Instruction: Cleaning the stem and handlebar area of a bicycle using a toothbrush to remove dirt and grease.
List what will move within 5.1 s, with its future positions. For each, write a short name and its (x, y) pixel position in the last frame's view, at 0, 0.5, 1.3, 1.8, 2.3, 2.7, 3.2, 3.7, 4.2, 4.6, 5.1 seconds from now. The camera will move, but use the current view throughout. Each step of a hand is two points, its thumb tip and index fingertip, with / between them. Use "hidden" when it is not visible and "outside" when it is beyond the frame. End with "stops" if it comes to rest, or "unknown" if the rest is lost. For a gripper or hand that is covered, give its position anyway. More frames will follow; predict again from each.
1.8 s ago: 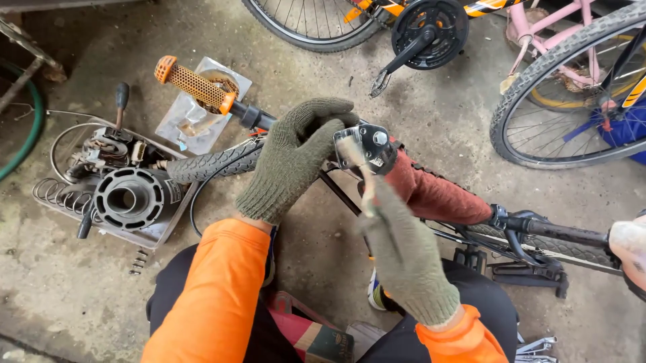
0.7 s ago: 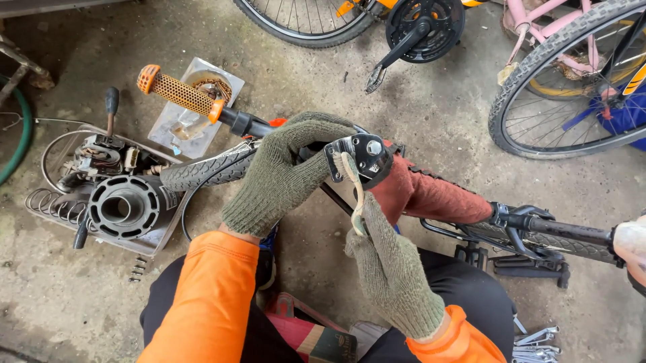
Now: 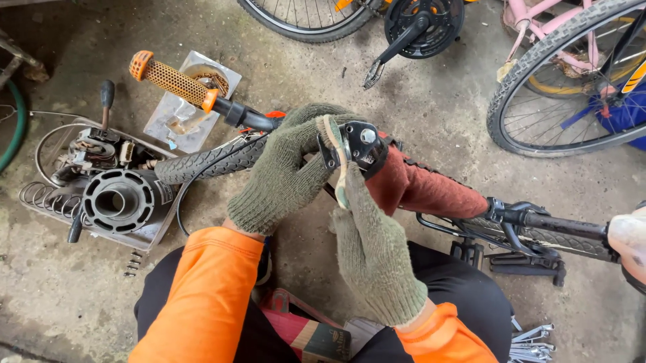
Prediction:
cream and green toothbrush: (342, 162) (360, 157) (385, 162) (373, 164) (375, 169) (355, 174) (383, 166) (347, 168) (383, 159) (407, 141) (388, 155)
left hand: (338, 157)/(357, 122) (347, 164)/(353, 122) (355, 169)/(362, 121) (353, 167)/(359, 126) stops
right hand: (343, 221)/(349, 174) (364, 208)/(367, 163) (387, 210)/(394, 170) (382, 209)/(383, 174) (388, 211)/(387, 173) (367, 221)/(367, 183) (382, 212)/(388, 172) (353, 217)/(352, 179) (389, 206)/(389, 172) (394, 199)/(402, 160) (387, 210)/(383, 177)

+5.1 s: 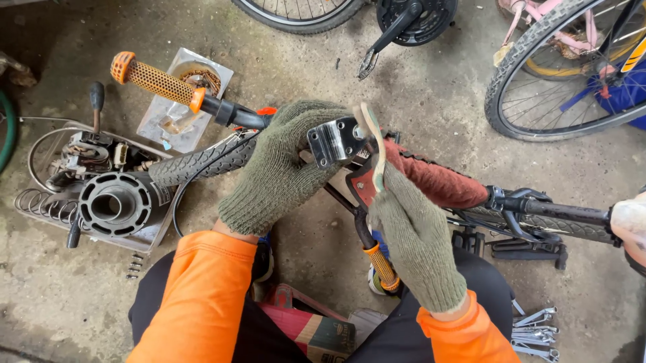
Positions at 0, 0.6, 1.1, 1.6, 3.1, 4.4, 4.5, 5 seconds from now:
cream and green toothbrush: (381, 149) (375, 136) (361, 179) (355, 168) (359, 147) (398, 138) (419, 137) (422, 135)
right hand: (382, 207)/(377, 172) (384, 194)/(375, 164) (381, 217)/(373, 179) (365, 214)/(363, 176) (375, 199)/(378, 163) (406, 190)/(406, 157) (417, 188)/(419, 156) (426, 182)/(430, 144)

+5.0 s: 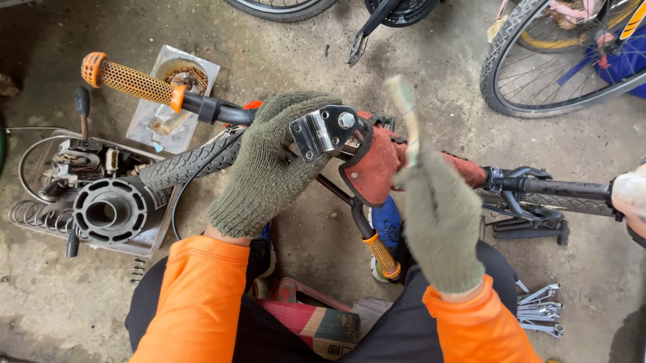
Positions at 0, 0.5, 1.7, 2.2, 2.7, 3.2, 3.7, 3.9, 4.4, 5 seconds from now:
cream and green toothbrush: (412, 125) (338, 169) (336, 170) (330, 169) (337, 168) (344, 160) (325, 151) (339, 178) (337, 184) (340, 134)
left hand: (333, 151)/(336, 105) (327, 157)/(334, 108) (325, 157)/(331, 108) (326, 157)/(331, 109) (328, 160)/(335, 106) (331, 160)/(331, 107) (323, 154)/(328, 106) (326, 165)/(334, 114) (323, 161)/(330, 111) (329, 152)/(328, 112)
right hand: (419, 173)/(420, 133) (355, 207)/(351, 170) (348, 224)/(345, 186) (334, 219)/(337, 177) (350, 215)/(350, 182) (354, 210)/(349, 181) (333, 206)/(332, 170) (346, 231)/(344, 196) (344, 238)/(340, 198) (352, 191)/(354, 146)

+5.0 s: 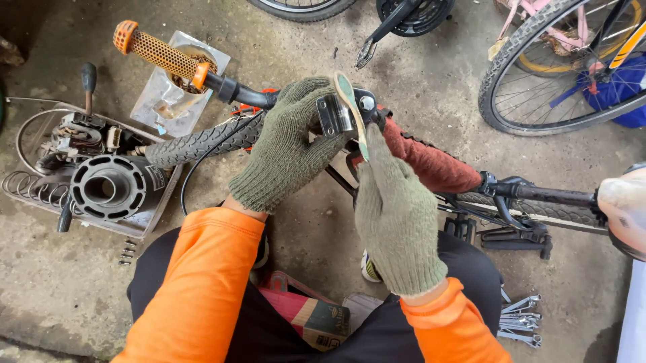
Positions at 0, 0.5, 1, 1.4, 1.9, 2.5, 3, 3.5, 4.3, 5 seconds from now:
cream and green toothbrush: (358, 120) (363, 119) (362, 114) (385, 118) (370, 107) (353, 128) (402, 144) (350, 96) (389, 115) (356, 143)
right hand: (364, 176)/(371, 131) (366, 175)/(375, 130) (365, 173)/(374, 129) (383, 179)/(390, 136) (370, 171)/(374, 131) (358, 186)/(363, 143) (368, 193)/(376, 158) (344, 149)/(349, 122) (360, 158)/(363, 159) (351, 189)/(357, 173)

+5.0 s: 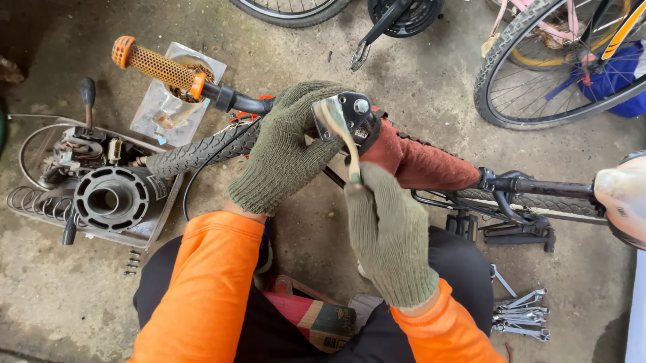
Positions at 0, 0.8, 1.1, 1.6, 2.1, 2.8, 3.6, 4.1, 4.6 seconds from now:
cream and green toothbrush: (349, 143) (345, 159) (333, 141) (335, 145) (359, 137) (368, 147) (376, 122) (367, 116) (367, 127)
left hand: (339, 145)/(340, 96) (349, 140)/(343, 91) (325, 146)/(336, 98) (332, 146)/(342, 104) (341, 144)/(345, 100) (344, 147)/(348, 98) (343, 141)/(346, 96) stops
right hand: (347, 190)/(353, 173) (340, 201)/(346, 180) (338, 188)/(344, 165) (343, 193)/(349, 171) (369, 183)/(368, 168) (371, 189)/(373, 184) (373, 172)/(362, 169) (362, 171)/(350, 170) (360, 180)/(351, 173)

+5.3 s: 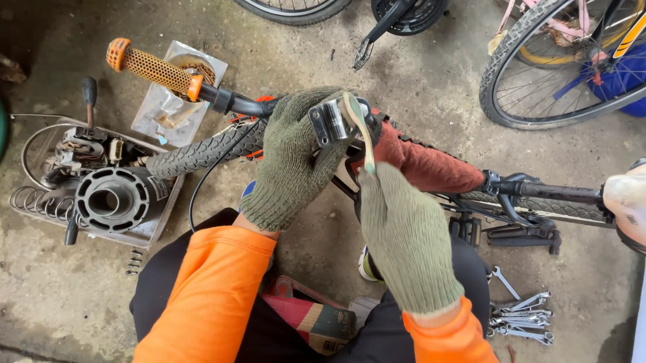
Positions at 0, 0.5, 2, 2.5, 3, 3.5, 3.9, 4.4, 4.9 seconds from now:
cream and green toothbrush: (365, 135) (355, 125) (349, 149) (338, 147) (361, 147) (363, 137) (360, 126) (351, 122) (346, 129)
left hand: (347, 148)/(350, 106) (348, 148)/(348, 107) (345, 144)/(347, 103) (341, 145)/(348, 104) (347, 146)/(344, 100) (353, 148)/(354, 111) (364, 154)/(353, 107) (352, 131)/(336, 79) (367, 162)/(350, 101)
right hand: (362, 192)/(367, 180) (367, 179)/(371, 172) (360, 201)/(363, 158) (352, 211)/(359, 165) (373, 196)/(378, 156) (364, 189)/(374, 142) (350, 183)/(361, 144) (349, 187)/(359, 146) (351, 196)/(359, 155)

